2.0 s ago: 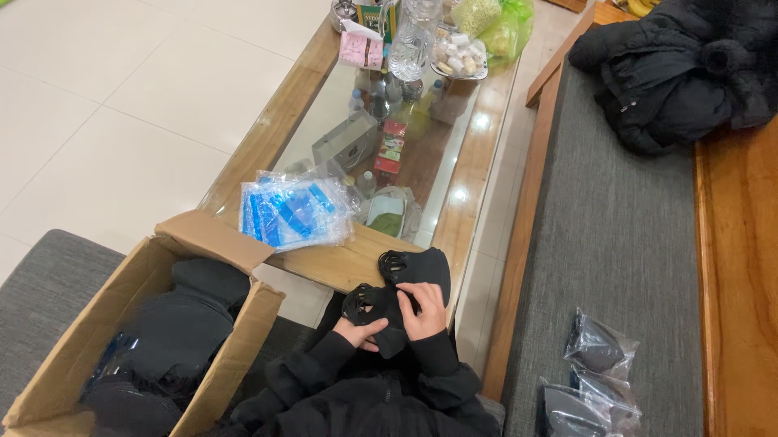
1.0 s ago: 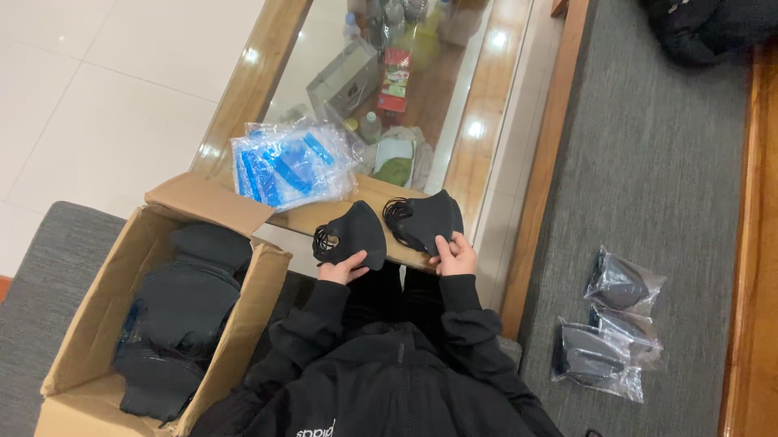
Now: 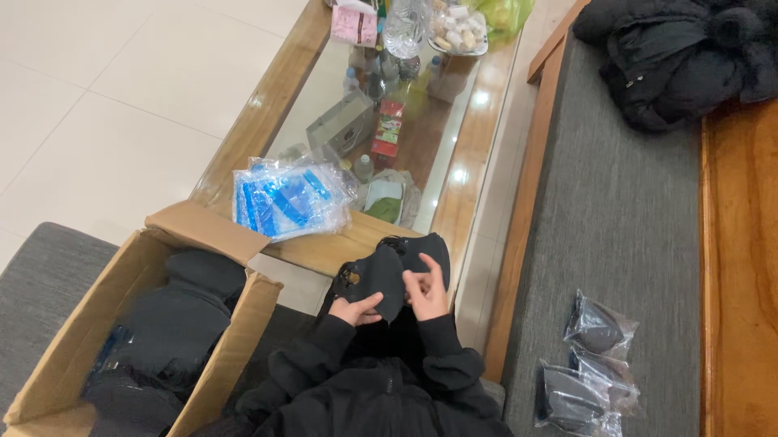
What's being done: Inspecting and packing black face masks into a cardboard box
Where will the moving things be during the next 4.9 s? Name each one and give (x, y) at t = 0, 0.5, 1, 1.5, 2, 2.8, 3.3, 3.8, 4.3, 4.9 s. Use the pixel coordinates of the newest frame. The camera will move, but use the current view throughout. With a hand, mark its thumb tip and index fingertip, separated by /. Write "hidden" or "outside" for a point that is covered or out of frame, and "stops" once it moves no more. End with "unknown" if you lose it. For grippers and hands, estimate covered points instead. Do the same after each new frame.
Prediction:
bunch of black face masks: (376, 280) (387, 293) (383, 304) (366, 278) (349, 267) (360, 275) (382, 284) (383, 296) (381, 298) (367, 292)
black face mask: hidden hidden hidden (386, 268) (408, 260) (420, 260) stops
left hand: (385, 294)/(370, 304) (391, 309)/(382, 303) (393, 316)/(388, 305) (385, 294)/(375, 285) (359, 281)/(346, 286) (369, 292)/(356, 292) (390, 301)/(380, 292) (388, 311)/(384, 297) (387, 311)/(384, 299) (382, 304)/(376, 292)
right hand: (406, 275)/(421, 257) (404, 282)/(417, 256) (406, 278)/(403, 274) (392, 287)/(392, 283) (417, 274)/(422, 267) (431, 272)/(451, 265) (399, 281)/(409, 258) (398, 279)/(403, 265) (400, 280)/(401, 276) (391, 292)/(393, 280)

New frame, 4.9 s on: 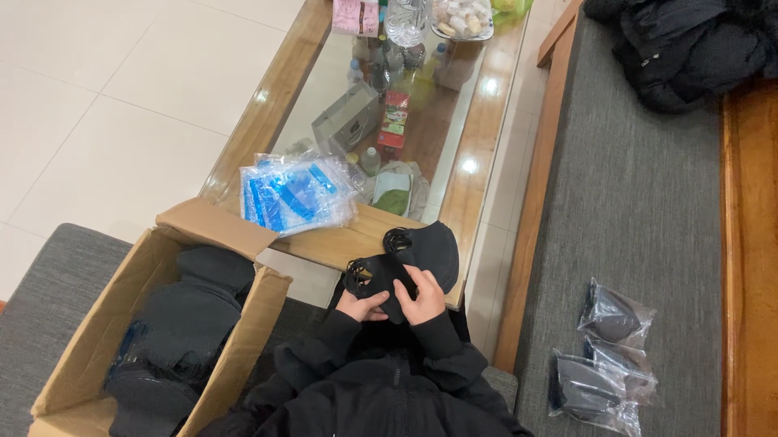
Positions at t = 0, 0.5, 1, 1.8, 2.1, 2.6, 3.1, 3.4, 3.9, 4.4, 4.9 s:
bunch of black face masks: (376, 283) (372, 283) (371, 280) (359, 260) (362, 262) (366, 264) (384, 274) (388, 281) (387, 292) (371, 277) (363, 270)
black face mask: (391, 276) (391, 274) (390, 273) (427, 243) (427, 248) stops
left hand: (391, 295)/(384, 283) (389, 294)/(384, 283) (388, 290)/(378, 282) (368, 274)/(352, 277) (369, 275)/(353, 279) (371, 278)/(355, 279) (390, 287)/(375, 281) (395, 293)/(387, 283) (396, 301)/(390, 289) (384, 286)/(373, 277) (386, 287)/(374, 271)
right hand: (399, 282)/(400, 271) (397, 283)/(397, 273) (397, 283)/(396, 274) (433, 257)/(435, 254) (435, 260)/(448, 253) (439, 261)/(455, 248) (410, 265)/(420, 246) (405, 271)/(413, 247) (409, 266)/(410, 261) (396, 277)/(400, 272) (393, 282)/(394, 273)

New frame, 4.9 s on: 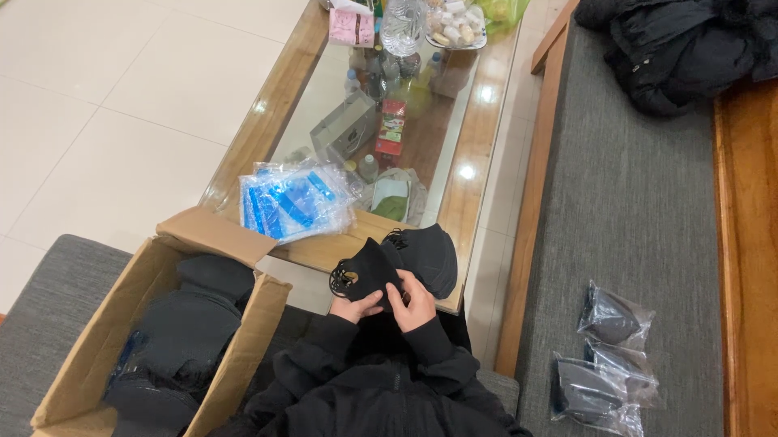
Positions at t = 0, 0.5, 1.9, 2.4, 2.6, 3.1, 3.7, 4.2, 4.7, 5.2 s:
bunch of black face masks: (361, 274) (354, 265) (354, 264) (353, 265) (354, 265) (380, 276) (388, 294) (376, 285) (366, 272) (329, 253)
black face mask: (374, 267) (411, 252) (426, 247) (425, 249) (426, 253) (431, 250) (431, 250) (431, 250) (431, 250) hidden
black face mask: hidden hidden hidden hidden hidden hidden hidden (389, 276) (379, 264) (419, 236)
left hand: (384, 291)/(372, 276) (362, 281)/(351, 278) (363, 280)/(352, 282) (363, 280)/(352, 281) (364, 284)/(353, 283) (386, 290)/(376, 288) (392, 304)/(388, 293) (383, 294)/(376, 281) (378, 285)/(367, 275) (336, 268)/(324, 263)
right hand: (391, 285)/(391, 277) (425, 263)/(427, 257) (441, 259)/(451, 247) (442, 262)/(452, 248) (441, 265)/(453, 252) (410, 264)/(423, 247) (406, 269)/(407, 255) (400, 276)/(406, 265) (398, 278)/(399, 274) (431, 260)/(432, 255)

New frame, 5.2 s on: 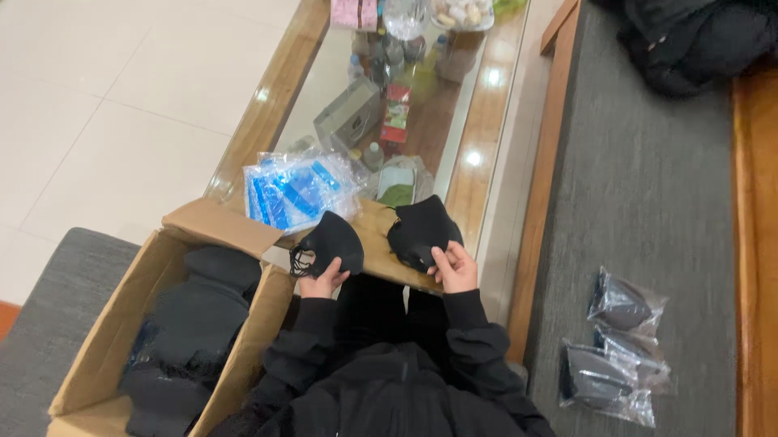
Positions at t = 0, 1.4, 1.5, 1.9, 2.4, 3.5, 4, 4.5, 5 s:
bunch of black face masks: (333, 245) (388, 265) (391, 274) (391, 284) (388, 284) (370, 267) (359, 255) (341, 252) (351, 256)
black face mask: hidden hidden hidden hidden (401, 269) (380, 262) (390, 259) (418, 238) (429, 245)
left hand: (340, 260)/(328, 256) (391, 280)/(382, 274) (396, 287)/(389, 281) (396, 294)/(385, 278) (392, 291)/(378, 275) (382, 282)/(374, 264) (370, 275)/(359, 268) (351, 269)/(342, 270) (360, 273)/(351, 272)
right hand: (436, 251)/(437, 246) (413, 258)/(424, 238) (413, 260)/(423, 237) (410, 262)/(414, 249) (410, 264)/(411, 260) (397, 278)/(398, 273) (411, 268)/(412, 262) (433, 257)/(442, 246) (443, 258)/(457, 245)

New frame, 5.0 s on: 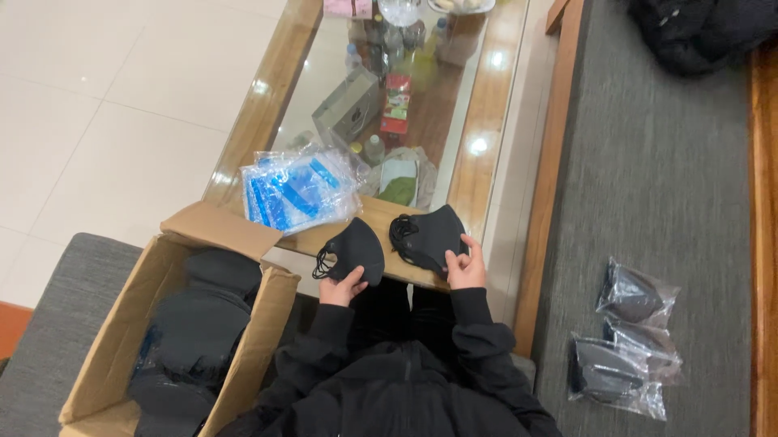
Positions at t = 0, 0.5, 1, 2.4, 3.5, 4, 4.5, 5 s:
bunch of black face masks: (355, 251) (382, 273) (397, 300) (390, 289) (390, 286) (388, 286) (379, 275) (380, 281)
black face mask: hidden hidden hidden hidden (400, 298) (395, 297) (418, 247) (429, 244)
left hand: (364, 268)/(356, 268) (386, 287)/(379, 285) (404, 315)/(399, 306) (402, 303)/(395, 286) (402, 304)/(396, 287) (402, 303)/(395, 287) (387, 293)/(370, 281) (387, 299)/(368, 286)
right hand: (449, 251)/(462, 237) (419, 268)/(424, 255) (407, 310)/(423, 287) (406, 315)/(411, 304) (407, 317)/(404, 307) (411, 312)/(410, 308) (435, 264)/(440, 257) (448, 253)/(460, 238)

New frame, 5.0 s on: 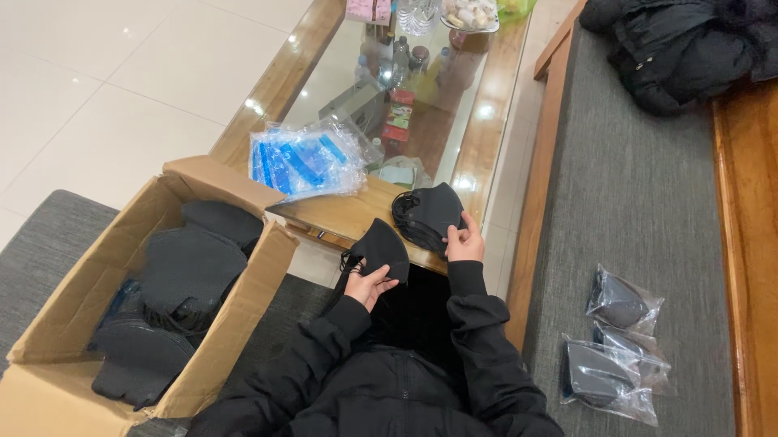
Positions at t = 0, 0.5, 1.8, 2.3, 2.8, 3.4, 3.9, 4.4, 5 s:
bunch of black face masks: (382, 250) (385, 250) (408, 244) (410, 252) (404, 253) (389, 248) stops
black face mask: hidden hidden hidden hidden hidden (410, 240) (429, 211) (440, 218) (442, 219)
left hand: (389, 264)/(367, 258) (393, 263)/(375, 253) (413, 262)/(408, 255) (417, 271)/(412, 259) (413, 266)/(407, 256) (409, 264)/(402, 256) (400, 259)/(375, 253) stops
right hand: (452, 227)/(464, 215) (453, 226)/(466, 210) (422, 255)/(436, 233) (426, 251)/(432, 229) (418, 254)/(422, 248) (414, 263)/(416, 258) (446, 233)/(452, 226) (455, 233)/(467, 221) (458, 233)/(470, 220)

